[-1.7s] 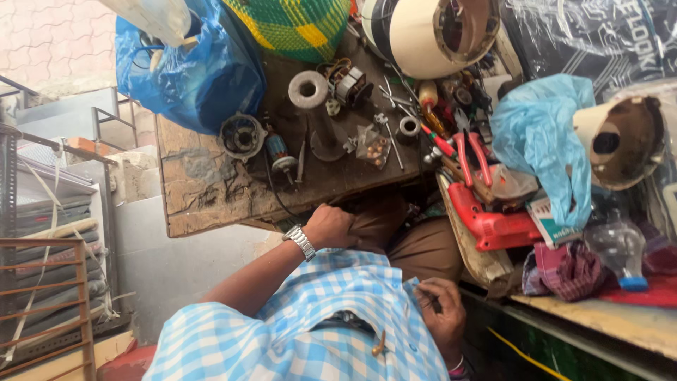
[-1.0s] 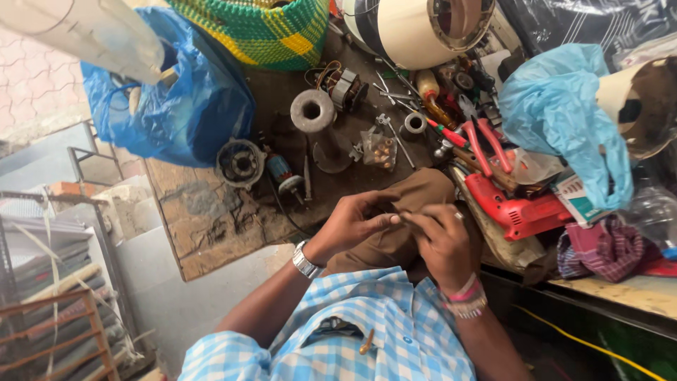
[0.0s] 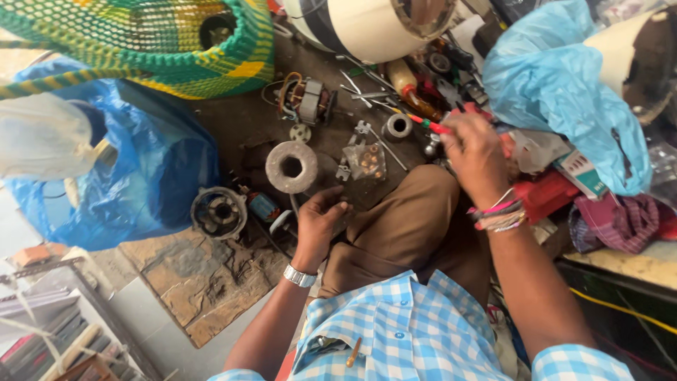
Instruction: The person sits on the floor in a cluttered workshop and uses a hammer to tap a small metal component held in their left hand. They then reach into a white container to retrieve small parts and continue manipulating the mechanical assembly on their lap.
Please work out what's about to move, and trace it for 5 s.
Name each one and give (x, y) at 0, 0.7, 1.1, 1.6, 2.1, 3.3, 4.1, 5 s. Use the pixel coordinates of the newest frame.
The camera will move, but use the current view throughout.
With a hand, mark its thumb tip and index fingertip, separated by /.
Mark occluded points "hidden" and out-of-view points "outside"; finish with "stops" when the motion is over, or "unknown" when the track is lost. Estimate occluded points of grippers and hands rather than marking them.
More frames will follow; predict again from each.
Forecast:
wooden-handled ball-peen hammer: (442, 149) (442, 149) (442, 149) (442, 149) (484, 130) (390, 159) (301, 193) (273, 219)
small clear bag of copper-coloured parts: (365, 161) (391, 138) (384, 139) (387, 148) stops
left hand: (344, 204)/(343, 188) (372, 197)/(370, 178) (364, 193)/(359, 174) (367, 196)/(361, 175) (367, 194)/(364, 173) (314, 168)/(299, 145) (320, 177)/(295, 158) (314, 176)/(294, 152)
right hand: (443, 137)/(445, 126) (406, 156)/(408, 150) (403, 155)/(404, 149) (475, 139)/(471, 132) (494, 136)/(494, 123) (397, 183)/(399, 136) (368, 205)/(346, 151) (352, 219)/(312, 170)

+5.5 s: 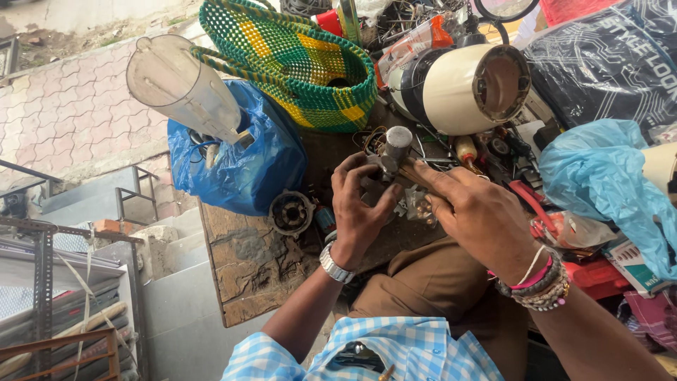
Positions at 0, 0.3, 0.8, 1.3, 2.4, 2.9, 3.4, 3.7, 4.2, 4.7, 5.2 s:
wooden-handled ball-peen hammer: (413, 167) (416, 157) (408, 172) (411, 170) (418, 164) (424, 147) (413, 173) (411, 174) (415, 171) (430, 158) (421, 164)
left hand: (396, 188)/(374, 167) (393, 186)/(378, 173) (395, 189)/(381, 175) (396, 189)/(382, 176) (395, 190)/(381, 173) (396, 189)/(383, 177) stops
right hand: (430, 202)/(416, 163) (435, 199)/(427, 156) (426, 207)/(412, 165) (431, 204)/(419, 170) (434, 199)/(429, 158) (444, 191)/(441, 150) (436, 207)/(424, 169) (433, 209)/(421, 171) (433, 205)/(425, 173) (446, 197)/(443, 158) (437, 203)/(431, 162)

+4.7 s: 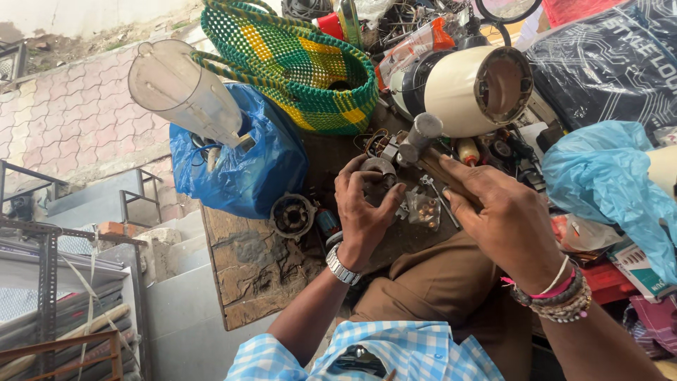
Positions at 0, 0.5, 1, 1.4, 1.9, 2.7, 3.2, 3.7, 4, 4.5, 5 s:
wooden-handled ball-peen hammer: (432, 158) (423, 163) (428, 164) (439, 164) (437, 161) (414, 176) (418, 165) (424, 165) (414, 175) (429, 161) (427, 160)
small metal bushing: (389, 180) (390, 182) (384, 166) (386, 169) (389, 172) (392, 177) stops
left hand: (402, 189)/(379, 175) (397, 189)/(381, 178) (384, 174)/(376, 168) (374, 183)/(381, 171) (398, 184)/(375, 162) (399, 190)/(381, 182) (398, 189)/(381, 178) (401, 190)/(382, 176) (400, 191)/(384, 180) (408, 191)/(378, 176) (404, 187)/(382, 181)
right hand: (448, 196)/(445, 157) (439, 202)/(433, 161) (444, 201)/(441, 163) (451, 204)/(450, 164) (450, 199)/(450, 160) (435, 213)/(422, 174) (438, 207)/(431, 165) (443, 206)/(436, 163) (434, 211)/(423, 172) (444, 203)/(441, 161) (447, 202)/(441, 161)

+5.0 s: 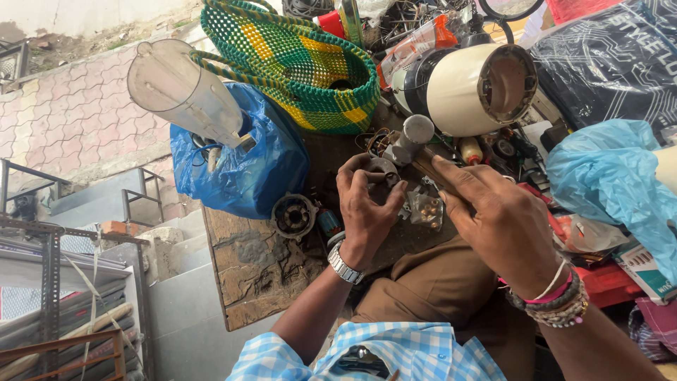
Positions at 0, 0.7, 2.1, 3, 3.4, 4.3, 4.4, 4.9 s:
wooden-handled ball-peen hammer: (425, 159) (423, 165) (422, 159) (525, 169) (540, 198) (510, 190) stops
small metal bushing: (392, 180) (392, 179) (390, 179) (376, 180) hidden hidden hidden hidden
left hand: (403, 185)/(381, 180) (402, 186)/(383, 174) (399, 187)/(382, 175) (384, 186)/(368, 172) (416, 228)/(412, 209) (402, 238)/(400, 221) (397, 238)/(398, 219) (410, 234)/(407, 216)
right hand: (445, 200)/(439, 159) (443, 205)/(434, 163) (439, 201)/(435, 163) (508, 202)/(521, 173) (534, 223)/(544, 207) (420, 217)/(421, 188) (420, 209)/(420, 190) (439, 206)/(438, 198)

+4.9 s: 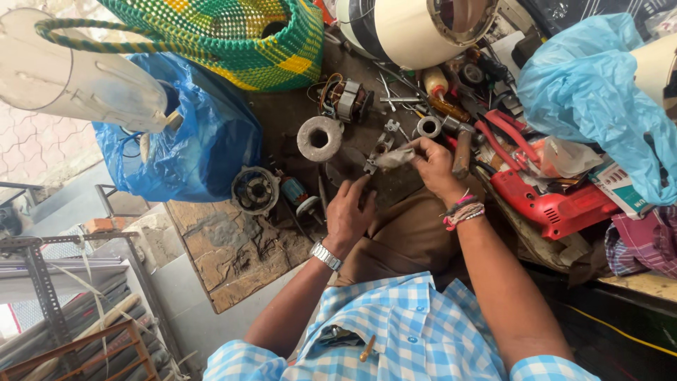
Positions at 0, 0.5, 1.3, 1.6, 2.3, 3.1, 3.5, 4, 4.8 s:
wooden-handled ball-peen hammer: (462, 148) (478, 93) (486, 118) (488, 118) (476, 98) stops
cream and black mixer grinder body: (416, 28) (416, 28) (416, 28) (416, 28) outside outside outside outside outside
dark red round plastic cup: hidden hidden hidden hidden hidden outside outside outside (451, 3)
left hand: (373, 196)/(367, 176) (401, 374)/(431, 369) (383, 359)/(391, 359) unknown
right hand: (406, 154)/(404, 146) (482, 115)/(515, 84) (505, 162)/(501, 140) (498, 164)/(498, 144) (463, 9)/(454, 0) (473, 32)/(474, 22) (449, 27)/(437, 23) (479, 10)/(468, 5) (459, 81)/(443, 73)

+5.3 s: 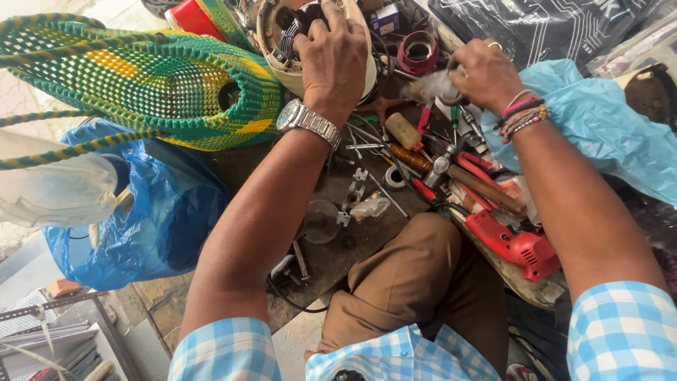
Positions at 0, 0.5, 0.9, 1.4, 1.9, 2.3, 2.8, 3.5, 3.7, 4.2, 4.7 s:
dark red round plastic cup: (418, 53) (418, 53) (418, 53) (418, 53) (418, 53) (417, 51) (458, 53) (408, 76) stops
small oil bottle with red nozzle: (403, 131) (403, 131) (394, 111) (409, 110) (426, 108) (444, 107) stops
small crumpled clear plastic packet: (432, 88) (450, 75) (468, 62) stops
left hand: (342, 49)/(339, 19) (346, 48)/(342, 20) (345, 47)/(341, 19) (343, 49)/(341, 19) (338, 49)/(331, 28) (340, 52)/(332, 27) (341, 56)/(332, 24) (336, 60)/(332, 23) (337, 58)/(332, 20) (338, 61)/(334, 13) (345, 47)/outside
right hand: (447, 75)/(453, 69) (455, 61)/(457, 59) (397, 112)/(413, 94) (436, 113)/(440, 94) (432, 104)/(435, 100) (429, 61)/(434, 50) (460, 59)/(464, 54) (422, 43)/(409, 39) (416, 57)/(414, 46) (445, 75)/(433, 63) (433, 120)/(431, 111)

